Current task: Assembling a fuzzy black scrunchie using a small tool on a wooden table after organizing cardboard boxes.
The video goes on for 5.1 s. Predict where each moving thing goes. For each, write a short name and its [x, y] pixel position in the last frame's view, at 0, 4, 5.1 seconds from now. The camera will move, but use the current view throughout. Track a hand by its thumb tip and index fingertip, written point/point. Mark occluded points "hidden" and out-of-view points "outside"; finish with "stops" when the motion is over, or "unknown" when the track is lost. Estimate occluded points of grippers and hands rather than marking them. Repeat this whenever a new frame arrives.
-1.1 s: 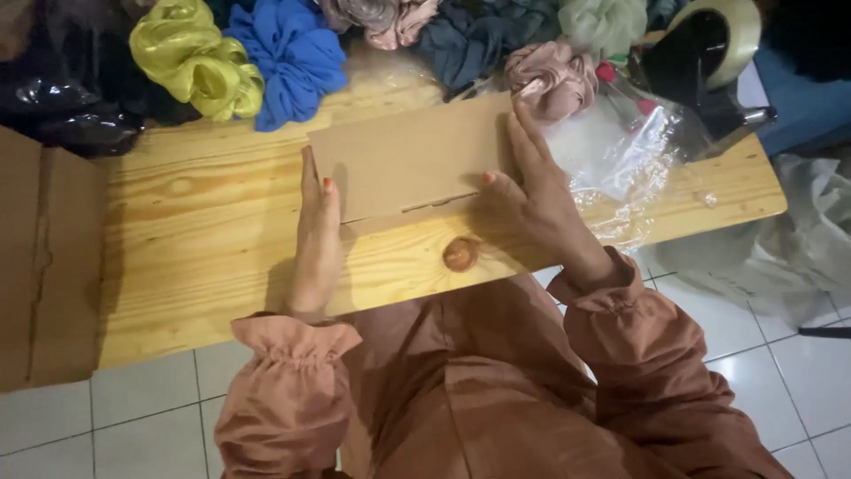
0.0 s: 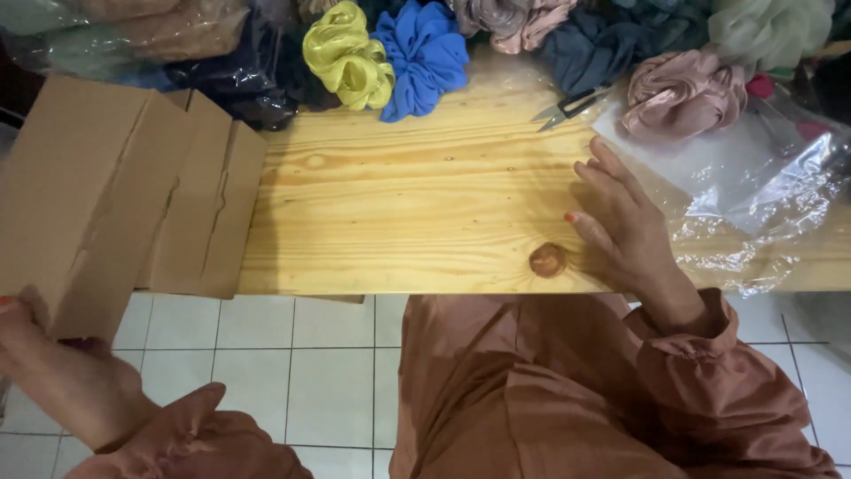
fuzzy black scrunchie: hidden outside [444, 121]
right hand: [573, 215]/[581, 168] outside [589, 132]/[590, 128]

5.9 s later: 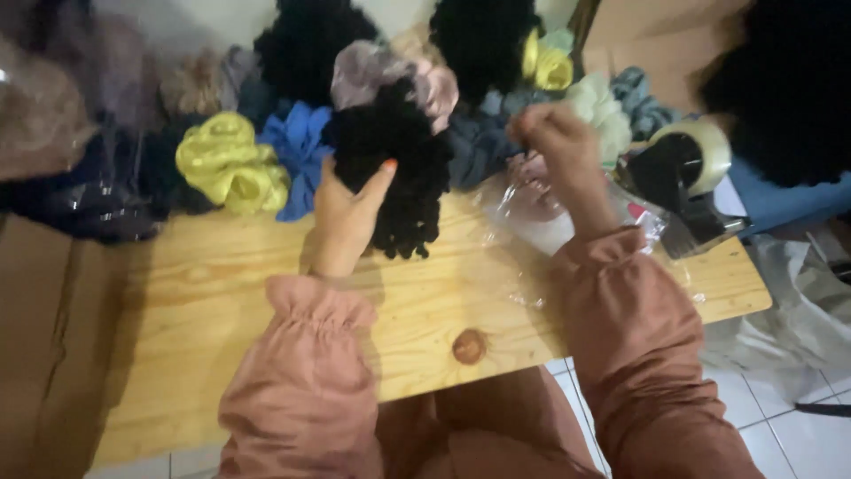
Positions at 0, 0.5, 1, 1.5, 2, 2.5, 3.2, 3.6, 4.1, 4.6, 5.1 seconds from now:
fuzzy black scrunchie: [392, 170] [419, 192] [394, 180] [373, 175] [403, 180] [397, 160] [377, 170] [383, 172] [386, 176] [397, 182] [404, 181]
small black thread snips: [523, 141] [451, 176] [521, 193] [545, 261] [573, 211] [483, 203] [486, 172] [518, 206] [558, 249] [430, 198] [430, 203]
dusty pink satin scrunchie: [535, 184] [535, 184] [535, 184] [535, 184] [549, 176] [447, 207] [449, 167] [494, 62] [499, 102] stops
left hand: [393, 164]/[352, 159] [400, 186]/[397, 179] [364, 177]/[350, 144] [332, 159]/[341, 164] [390, 199]/[388, 154] [427, 212]/[402, 149] [378, 178]/[358, 136] [387, 177]/[376, 146] [402, 183]/[385, 146] [421, 203]/[389, 138] [434, 215]/[414, 144]
right hand: [519, 129]/[517, 126] [458, 178]/[439, 160] [498, 210]/[493, 198] [525, 276]/[526, 243] [554, 218]/[572, 193] [465, 203]/[460, 198] [465, 184]/[485, 145] [542, 40]/[541, 45] [546, 257]/[547, 241] [430, 204]/[412, 194] [435, 207]/[416, 195]

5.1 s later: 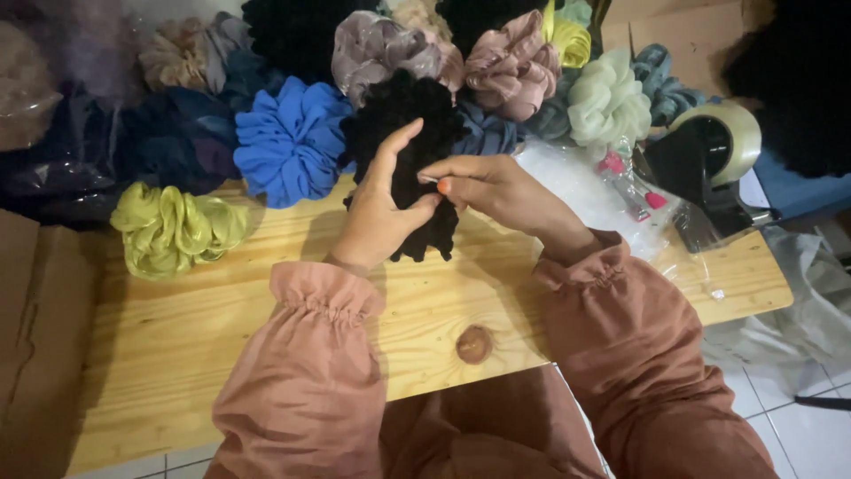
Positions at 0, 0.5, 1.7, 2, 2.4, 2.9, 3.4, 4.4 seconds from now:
fuzzy black scrunchie: [406, 157] [408, 162] [415, 170] stops
small black thread snips: [436, 181] [448, 175] [457, 172] [454, 173] [458, 163] [468, 157] [454, 175] [465, 164]
left hand: [439, 195]/[418, 114] [397, 179]/[395, 108] [406, 172]/[389, 148] [394, 168]/[382, 146] [394, 173]/[379, 150] [397, 169]/[377, 157] [402, 179]/[379, 168] [384, 167]/[382, 166]
right hand: [441, 185]/[420, 172] [457, 175]/[432, 166] [468, 169]/[440, 162] [468, 173]/[438, 164] [467, 161]/[440, 156] [478, 160]/[446, 149] [469, 175]/[437, 162] [477, 168]/[443, 157]

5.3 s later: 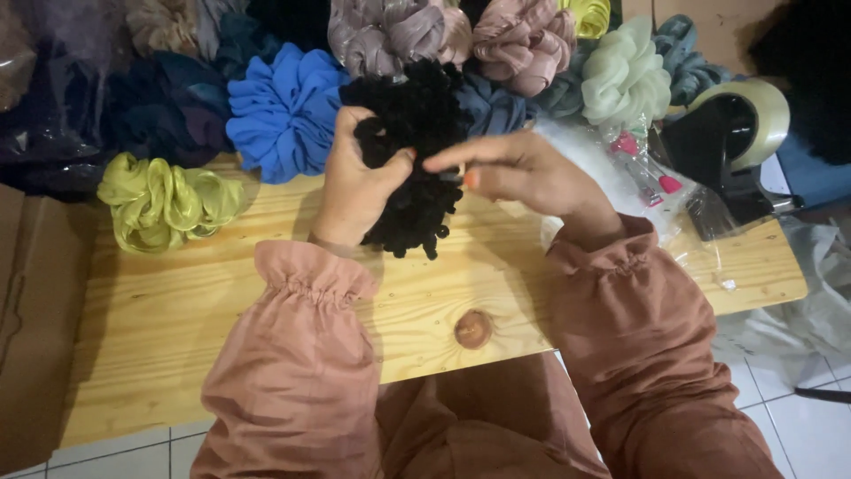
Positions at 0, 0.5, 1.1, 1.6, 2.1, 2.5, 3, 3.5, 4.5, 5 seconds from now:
fuzzy black scrunchie: [412, 153] [417, 154] [419, 160] [425, 152] [419, 135] [417, 137] [420, 134] [420, 146] stops
small black thread snips: [460, 170] [465, 138] [467, 139] [464, 146] [499, 133] [457, 162] [465, 151] [449, 181] [461, 151] [488, 144]
left hand: [408, 149]/[376, 124] [402, 157]/[387, 120] [404, 163]/[406, 156] [408, 169]/[398, 160] [392, 160]/[391, 131] [415, 143]/[385, 145] [410, 155]/[396, 120] [398, 136]/[375, 88] [396, 141]/[374, 84] [394, 126]/[362, 74]
right hand: [467, 177]/[430, 163] [475, 135]/[444, 131] [480, 142]/[446, 137] [477, 146]/[448, 141] [495, 120]/[459, 123] [474, 161]/[443, 152] [480, 153]/[447, 132] [462, 181]/[435, 164] [474, 154]/[439, 150] [489, 127]/[460, 135]

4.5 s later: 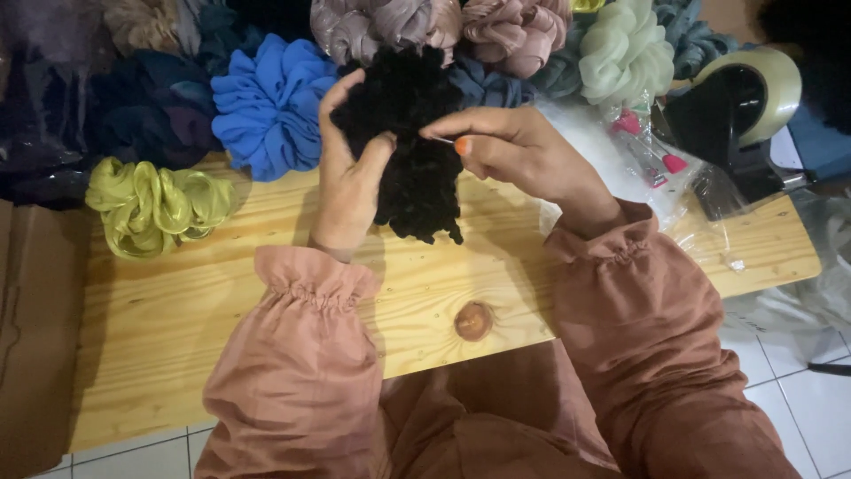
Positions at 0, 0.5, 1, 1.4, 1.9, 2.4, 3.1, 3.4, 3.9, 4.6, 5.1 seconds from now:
fuzzy black scrunchie: [407, 140] [406, 140] [410, 143] [414, 147] [415, 145] [401, 116] [405, 124] [405, 124] [407, 130] [414, 133] [412, 139]
small black thread snips: [451, 142] [478, 134] [450, 136] [455, 134] [479, 130] [465, 143] [493, 126] [457, 145] [456, 137] [449, 147] [474, 135]
left hand: [385, 135]/[358, 77] [381, 120]/[344, 67] [387, 122]/[381, 70] [387, 122]/[387, 72] [388, 138]/[400, 124] [426, 149]/[407, 131] [423, 153]/[391, 119] [422, 153]/[396, 97] [418, 157]/[402, 132] [421, 153]/[399, 134] [413, 160]/[427, 130]
right hand: [464, 145]/[429, 143] [478, 117]/[449, 126] [461, 137]/[437, 133] [461, 134]/[438, 138] [483, 123]/[449, 119] [479, 145]/[445, 131] [498, 130]/[461, 112] [469, 146]/[439, 119] [475, 138]/[442, 129] [468, 147]/[439, 139] [484, 137]/[450, 130]

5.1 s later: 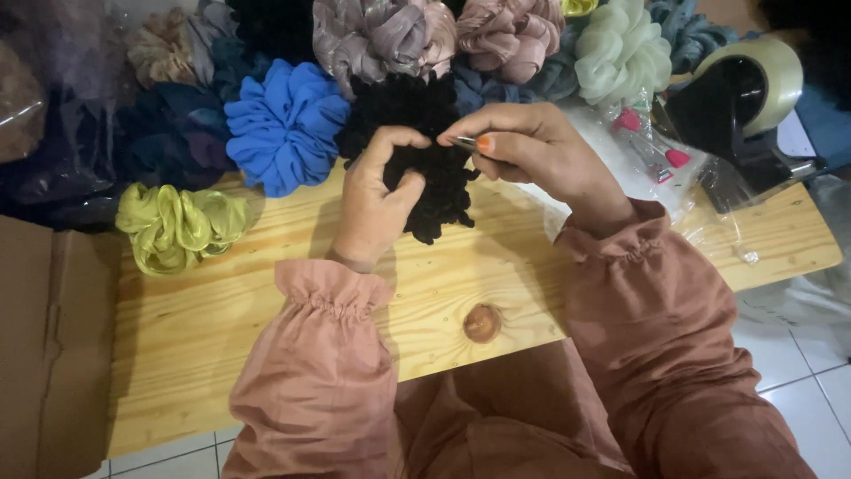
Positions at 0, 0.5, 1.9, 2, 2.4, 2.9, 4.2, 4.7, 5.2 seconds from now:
fuzzy black scrunchie: [412, 149] [416, 142] [412, 154] [415, 157] [419, 161] [421, 161] [408, 135] [401, 133] [399, 131]
small black thread snips: [469, 142] [450, 148] [458, 146] [471, 137] [447, 171] [452, 154] [447, 111] [440, 135] [455, 124]
left hand: [414, 169]/[426, 140] [436, 173]/[455, 162] [420, 178]/[399, 163] [415, 177]/[392, 158] [399, 155]/[371, 133] [425, 168]/[381, 119] [432, 177]/[403, 174] [428, 174]/[402, 167] [415, 163]/[422, 157]
right hand: [479, 144]/[446, 139] [464, 144]/[442, 141] [467, 146]/[442, 138] [481, 140]/[450, 129] [457, 167]/[426, 139] [462, 150]/[436, 148] [456, 106]/[426, 109] [449, 133]/[425, 126] [466, 120]/[438, 119]

